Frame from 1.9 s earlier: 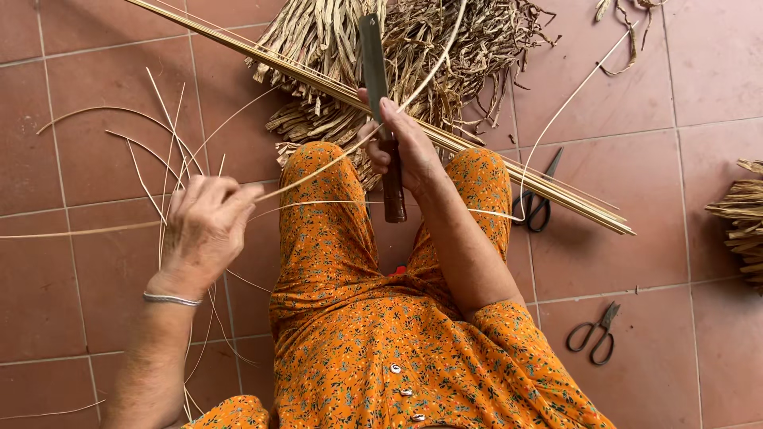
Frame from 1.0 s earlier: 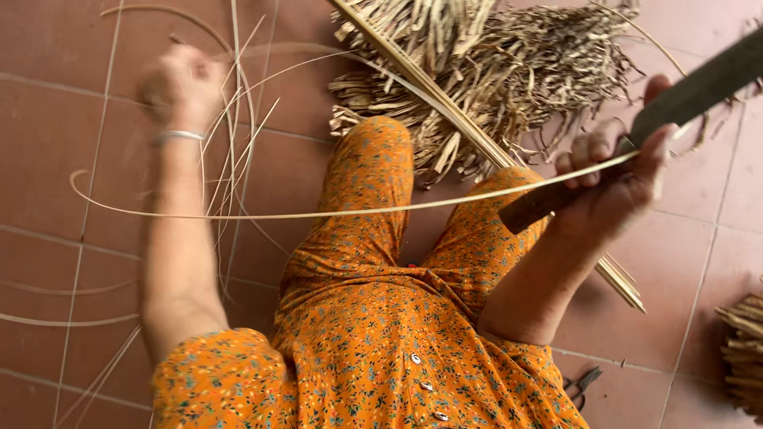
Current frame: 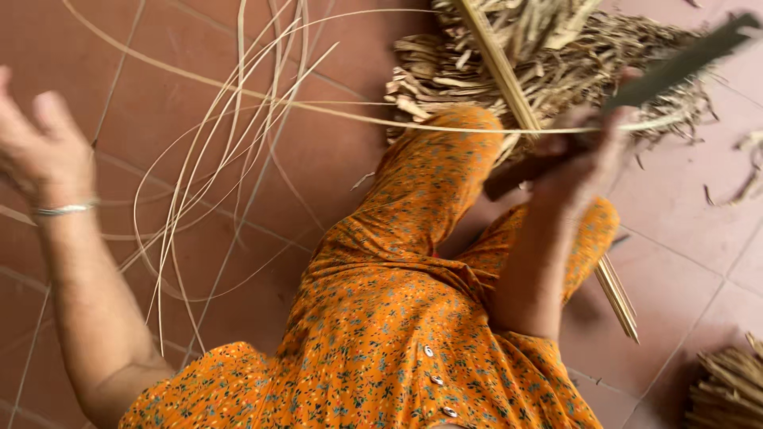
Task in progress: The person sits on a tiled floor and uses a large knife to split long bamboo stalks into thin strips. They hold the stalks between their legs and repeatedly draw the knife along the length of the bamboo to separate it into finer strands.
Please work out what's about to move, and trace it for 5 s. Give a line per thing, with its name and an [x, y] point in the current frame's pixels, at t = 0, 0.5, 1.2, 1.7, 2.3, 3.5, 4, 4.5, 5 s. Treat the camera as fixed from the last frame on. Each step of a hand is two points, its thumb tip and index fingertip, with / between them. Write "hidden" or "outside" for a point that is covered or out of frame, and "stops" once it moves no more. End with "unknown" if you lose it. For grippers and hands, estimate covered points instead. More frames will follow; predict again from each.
large knife with wooden handle: [620, 105] [549, 120] [615, 147] [656, 165] [720, 194] [753, 195] [753, 190] [757, 189] [759, 196]
long bamboo strip: [381, 122] [488, 138] [451, 131] [446, 158] [553, 78] [600, 83] [601, 80] [602, 80] [596, 98]
right hand: [627, 115]/[625, 82] [555, 123]/[552, 90] [618, 136]/[621, 108] [532, 158]/[549, 112] [746, 206]/[716, 152] outside/[741, 156] outside/[736, 155] outside/[742, 153] outside/[747, 161]

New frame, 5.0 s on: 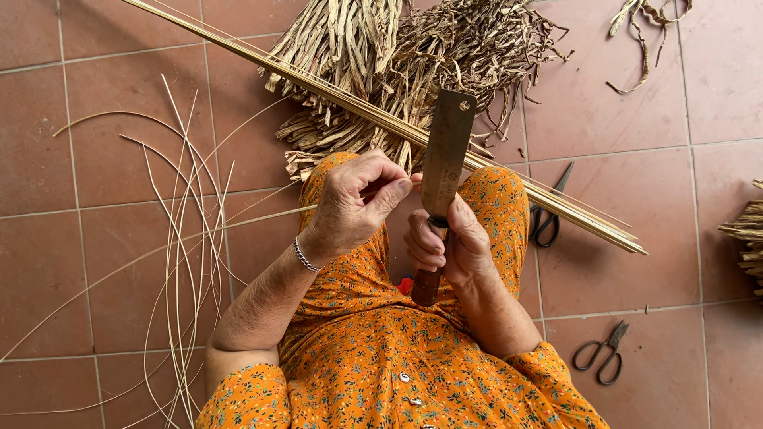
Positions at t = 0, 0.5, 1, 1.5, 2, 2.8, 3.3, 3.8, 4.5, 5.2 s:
large knife with wooden handle: [440, 197] [443, 197] [448, 197] [448, 200] [452, 196] [442, 197] [426, 198] [417, 189] [399, 198] [398, 193]
long bamboo strip: [250, 220] [249, 216] [242, 230] [240, 245] [239, 253] [235, 228] [225, 233] [215, 239] [206, 224] [203, 246]
left hand: [410, 182]/[405, 185] [414, 182]/[406, 185] [416, 184]/[408, 188] [415, 186]/[408, 190] [418, 181]/[413, 188] [411, 184]/[402, 192] [401, 187]/[394, 194] [385, 187]/[385, 186] [374, 189]/[367, 194] [371, 194]/[369, 195]
right hand: [463, 203]/[417, 176] [465, 198]/[420, 175] [473, 195]/[422, 174] [474, 204]/[424, 177] [478, 203]/[426, 174] [464, 198]/[419, 175] [450, 201]/[407, 182] [440, 194]/[396, 177] [422, 187]/[380, 184] [417, 195]/[381, 189]

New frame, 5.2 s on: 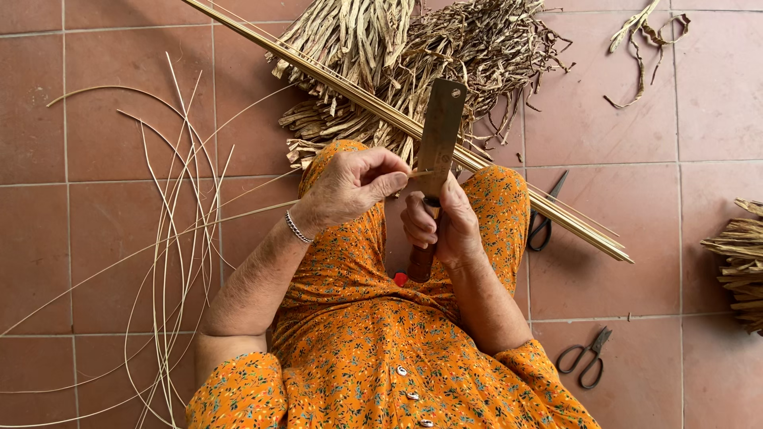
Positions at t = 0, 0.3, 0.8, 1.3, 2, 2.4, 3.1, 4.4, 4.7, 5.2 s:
large knife with wooden handle: [434, 179] [432, 184] [431, 186] [434, 182] [443, 193] [438, 196] [440, 190] [443, 203] [454, 193] [500, 176]
long bamboo strip: [250, 212] [250, 211] [248, 220] [247, 226] [253, 225] [253, 220] [256, 237] [273, 237] [277, 239] [367, 170]
left hand: [407, 179]/[403, 180] [406, 178]/[397, 181] [407, 177]/[396, 182] [413, 176]/[403, 175] [410, 179]/[412, 181] [409, 181]/[410, 184] [414, 182]/[414, 186] [417, 203]/[413, 197] [350, 189]/[348, 183] [71, 184]/[93, 175]
right hand: [452, 181]/[417, 175] [452, 179]/[406, 172] [451, 181]/[413, 176] [453, 179]/[423, 175] [463, 185]/[417, 172] [458, 185]/[419, 175] [458, 187]/[422, 179] [467, 190]/[439, 191] [476, 180]/[449, 184] [522, 163]/[488, 161]

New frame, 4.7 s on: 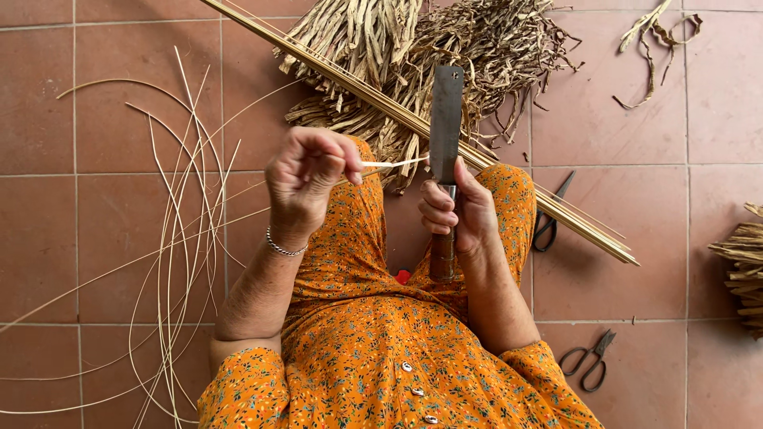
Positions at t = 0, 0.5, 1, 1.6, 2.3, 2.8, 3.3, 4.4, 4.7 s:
large knife with wooden handle: [444, 172] [489, 156] [509, 159] [405, 168] [471, 152] [537, 140] [590, 131] [422, 143] [478, 141]
long bamboo strip: [268, 209] [354, 141] [351, 133] [418, 141] [394, 134] [369, 111] [393, 119] stops
left hand: [336, 157]/[335, 152] [71, 134]/[92, 130] [130, 79]/[154, 77] [407, 157]/[375, 62] [269, 102]/[294, 108] outside/[32, 74] outside [368, 85]/[371, 93] [256, 76]/[269, 84]
right hand: [465, 158]/[438, 162] [510, 143]/[477, 141] [530, 163]/[477, 126] [418, 160]/[401, 163] [493, 134]/[452, 136] [562, 126]/[523, 119] [614, 127]/[564, 99] [439, 131]/[419, 132] [501, 122]/[469, 122]

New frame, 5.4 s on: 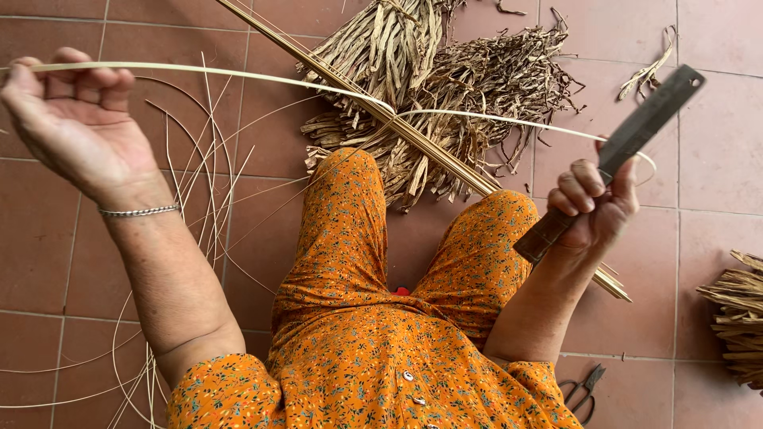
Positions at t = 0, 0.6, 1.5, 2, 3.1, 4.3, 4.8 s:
large knife with wooden handle: [610, 162] [439, 156] [472, 153] [526, 158] [606, 356] [580, 183] [566, 142]
long bamboo strip: [396, 113] [432, 130] [404, 137] [412, 143] [472, 271] [445, 229] [409, 187]
left hand: [20, 71]/[49, 68] [139, 51]/[174, 50] [316, 91]/[330, 100] [305, 120]/[304, 85] [456, 269]/[461, 253] [418, 225]/[420, 216] [400, 187]/[395, 183]
right hand: [638, 160]/[601, 149] [456, 146]/[426, 135] [495, 140]/[455, 136] [553, 152]/[510, 140] [625, 340]/[574, 326] [603, 190]/[553, 167] [586, 139]/[548, 123]

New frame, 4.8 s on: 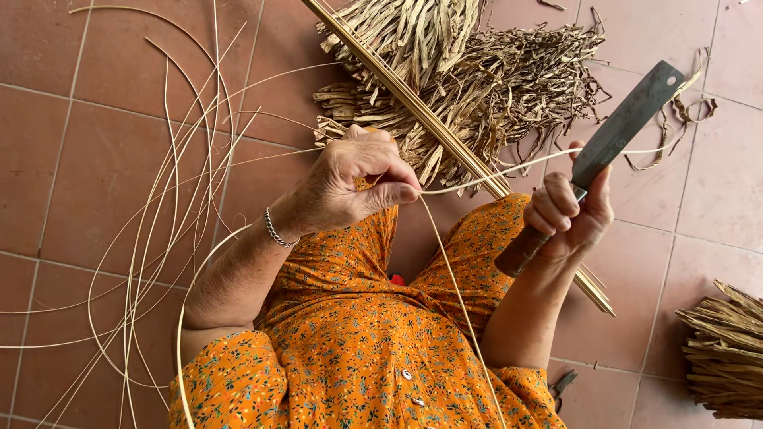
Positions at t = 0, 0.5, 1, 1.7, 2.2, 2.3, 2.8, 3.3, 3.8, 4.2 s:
large knife with wooden handle: [589, 169] [573, 152] [440, 194] [458, 155] [478, 132] [478, 132] [507, 130] [442, 150] stops
long bamboo strip: [421, 193] [403, 176] [425, 190] [400, 155] [383, 133] [381, 131] [380, 115] [428, 132] stops
left hand: [416, 198]/[411, 192] [399, 177]/[396, 174] [416, 185]/[397, 176] [392, 155]/[390, 151] [382, 131]/[379, 129] [381, 129]/[379, 128] [388, 110]/[382, 111] [432, 122]/[410, 127] [428, 120]/[427, 117] [436, 123]/[435, 117]
right hand: [609, 169]/[574, 147] [602, 149]/[571, 130] [460, 203]/[430, 177] [482, 148]/[441, 140] [497, 111]/[461, 106] [498, 109]/[464, 104] [526, 113]/[487, 91] [455, 130]/[430, 114] [450, 117]/[431, 118] [448, 110]/[430, 109]

